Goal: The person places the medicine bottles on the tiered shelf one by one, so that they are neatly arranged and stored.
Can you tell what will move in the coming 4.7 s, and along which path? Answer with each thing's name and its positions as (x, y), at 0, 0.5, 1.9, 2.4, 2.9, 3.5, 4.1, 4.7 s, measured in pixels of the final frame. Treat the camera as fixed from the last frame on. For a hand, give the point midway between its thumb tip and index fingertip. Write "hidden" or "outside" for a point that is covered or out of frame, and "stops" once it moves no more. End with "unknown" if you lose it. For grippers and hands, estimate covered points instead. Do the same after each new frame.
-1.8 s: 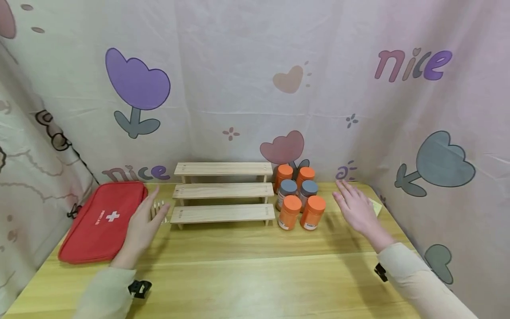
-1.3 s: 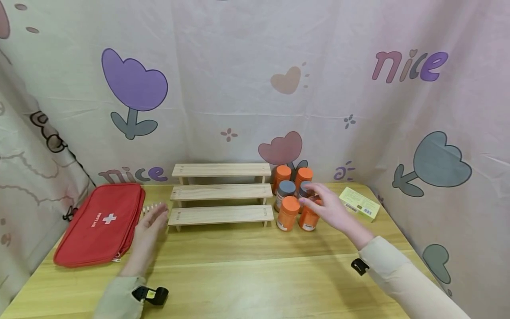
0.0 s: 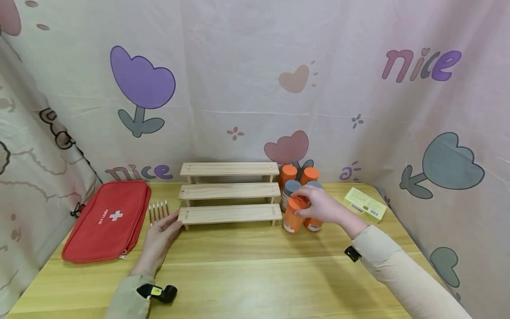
orange medicine bottle: (294, 214) (277, 191) (198, 155) stops
right hand: (288, 206) (271, 179) (184, 142) (179, 145) (201, 153) (271, 179) (284, 189) (285, 189)

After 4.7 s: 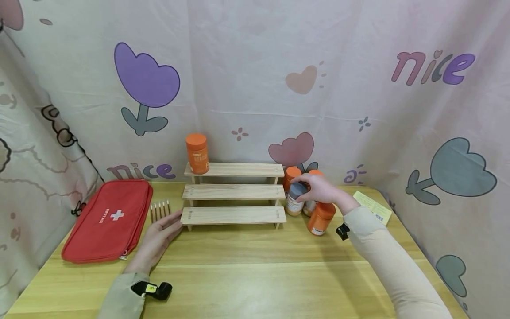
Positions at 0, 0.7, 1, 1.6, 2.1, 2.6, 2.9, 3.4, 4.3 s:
gray-capped medicine bottle: (296, 198) (290, 187) (276, 180) (251, 162) (243, 157) stops
right hand: (289, 192) (285, 177) (270, 169) (242, 150) (233, 143) (230, 143) (242, 143) (276, 166) (316, 202)

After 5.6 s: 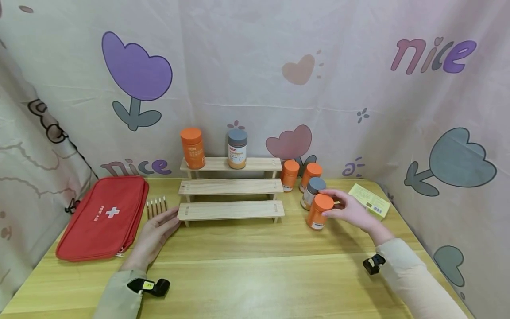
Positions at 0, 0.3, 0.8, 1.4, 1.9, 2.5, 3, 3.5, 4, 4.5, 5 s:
orange medicine bottle: (320, 212) (317, 203) (296, 168) (271, 148) stops
right hand: (318, 203) (316, 193) (294, 154) (266, 135) (266, 137) (279, 151) (296, 170) (311, 182) (311, 187) (311, 187) (306, 186)

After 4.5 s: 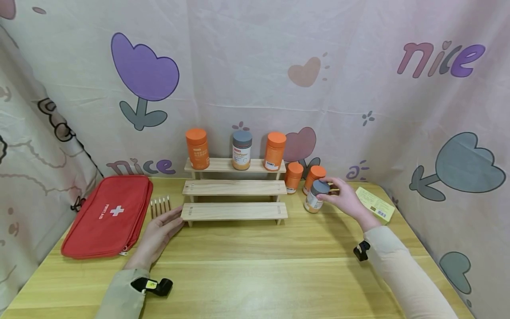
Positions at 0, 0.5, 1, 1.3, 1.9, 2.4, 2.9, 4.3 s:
gray-capped medicine bottle: (316, 196) (310, 196) (299, 193) (279, 187) (222, 174) (200, 174) stops
right hand: (315, 189) (310, 188) (298, 182) (277, 177) (215, 164) (189, 162) (184, 166) (251, 181)

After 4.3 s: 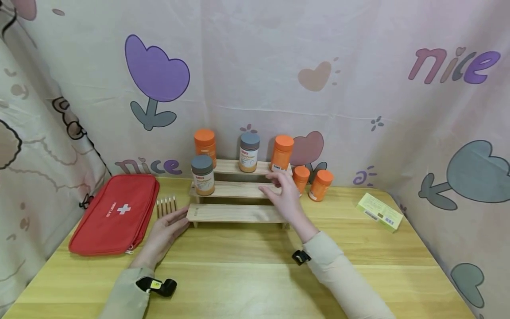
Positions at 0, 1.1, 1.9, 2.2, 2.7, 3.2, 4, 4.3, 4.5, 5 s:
orange medicine bottle: (300, 180) (299, 181) (307, 184) (309, 182) (282, 178) (250, 178) stops
right hand: (258, 183) (292, 173) (305, 174) (306, 171) (277, 167) (243, 167) (240, 168) (241, 168) (244, 168) (286, 169)

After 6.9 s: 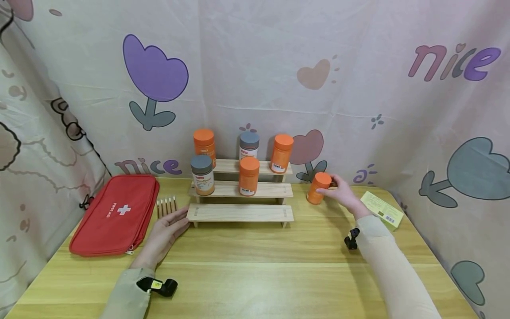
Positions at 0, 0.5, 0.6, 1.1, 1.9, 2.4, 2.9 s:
orange medicine bottle: (319, 188) (318, 189) (318, 189) (317, 189) (297, 176) (282, 178) (283, 178)
right hand: (317, 184) (314, 184) (314, 184) (314, 181) (293, 169) (279, 170) (280, 171)

